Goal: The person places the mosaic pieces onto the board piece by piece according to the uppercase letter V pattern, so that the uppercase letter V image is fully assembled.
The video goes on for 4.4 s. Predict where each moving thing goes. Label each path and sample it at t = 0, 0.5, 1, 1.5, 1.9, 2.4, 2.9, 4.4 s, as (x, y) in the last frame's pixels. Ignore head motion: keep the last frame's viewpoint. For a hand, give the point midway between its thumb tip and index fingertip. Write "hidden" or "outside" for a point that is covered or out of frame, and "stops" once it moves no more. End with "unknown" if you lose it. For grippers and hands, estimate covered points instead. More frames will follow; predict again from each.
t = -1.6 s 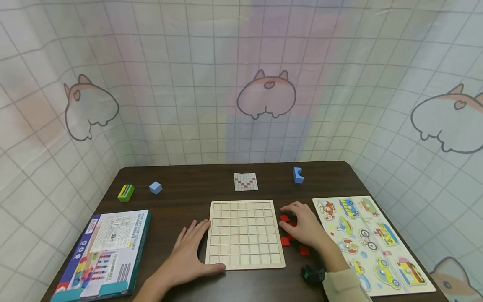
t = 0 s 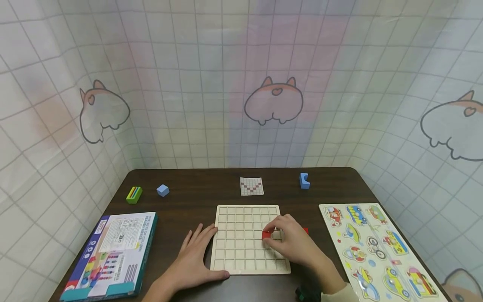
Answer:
red square mosaic tile: (266, 235) (254, 245) (250, 251) stops
right hand: (263, 234) (252, 242) (248, 249) (247, 250) (247, 250) (258, 238) (273, 225) (291, 227)

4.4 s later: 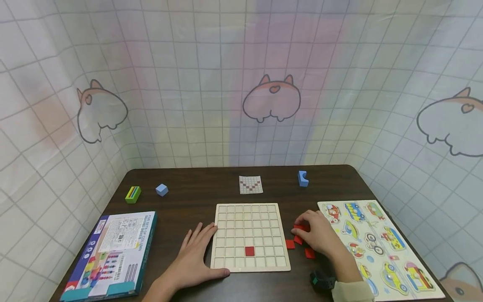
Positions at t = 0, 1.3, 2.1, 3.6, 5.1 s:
red square mosaic tile: (300, 227) (273, 228) (253, 232) (239, 241) (239, 241)
right hand: (290, 225) (270, 225) (251, 228) (237, 238) (260, 238)

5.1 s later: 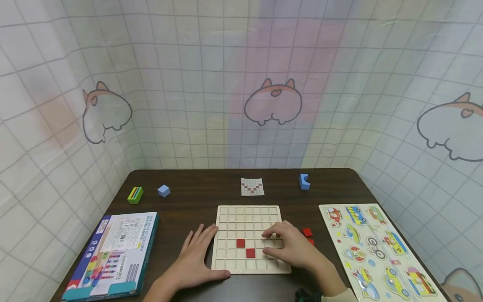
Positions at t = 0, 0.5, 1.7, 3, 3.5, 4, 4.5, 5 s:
red square mosaic tile: (291, 247) (291, 247) (291, 246) (277, 237) (264, 235) (252, 236) (239, 235) (233, 234)
right hand: (261, 240) (274, 243) (285, 242) (272, 235) (260, 234) (249, 234) (235, 231) (230, 230)

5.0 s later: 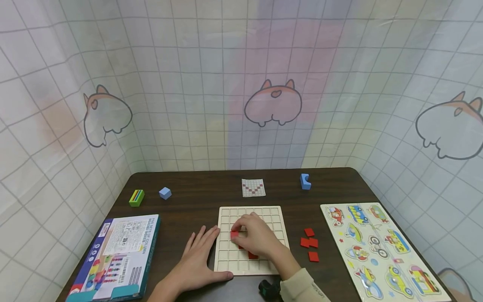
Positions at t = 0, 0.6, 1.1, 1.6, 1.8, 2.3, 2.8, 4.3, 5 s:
right hand: (232, 231) (231, 232) (234, 233) (247, 233) (254, 231) (270, 231) (285, 228) (304, 230) (296, 228)

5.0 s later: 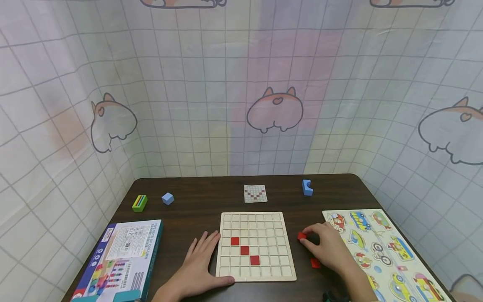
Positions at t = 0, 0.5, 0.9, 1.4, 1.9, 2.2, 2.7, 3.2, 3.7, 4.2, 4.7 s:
red square mosaic tile: (302, 236) (288, 236) (273, 237) (257, 236) (240, 234) (234, 233) (228, 233) stops
right hand: (298, 234) (283, 234) (270, 235) (255, 234) (239, 232) (233, 231) (228, 229) (226, 229) (230, 226) (244, 237) (260, 240)

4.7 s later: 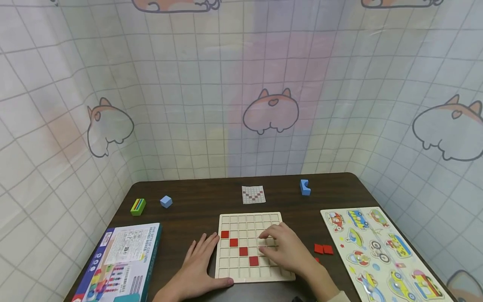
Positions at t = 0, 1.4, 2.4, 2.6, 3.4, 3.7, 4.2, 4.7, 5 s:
red square mosaic tile: (317, 260) (317, 260) (311, 260) (307, 258) (285, 251) (274, 251) (267, 250) (263, 249) (262, 249)
right hand: (259, 240) (299, 254) (304, 256) (299, 254) (279, 249) (270, 250) (263, 248) (259, 247) (258, 247)

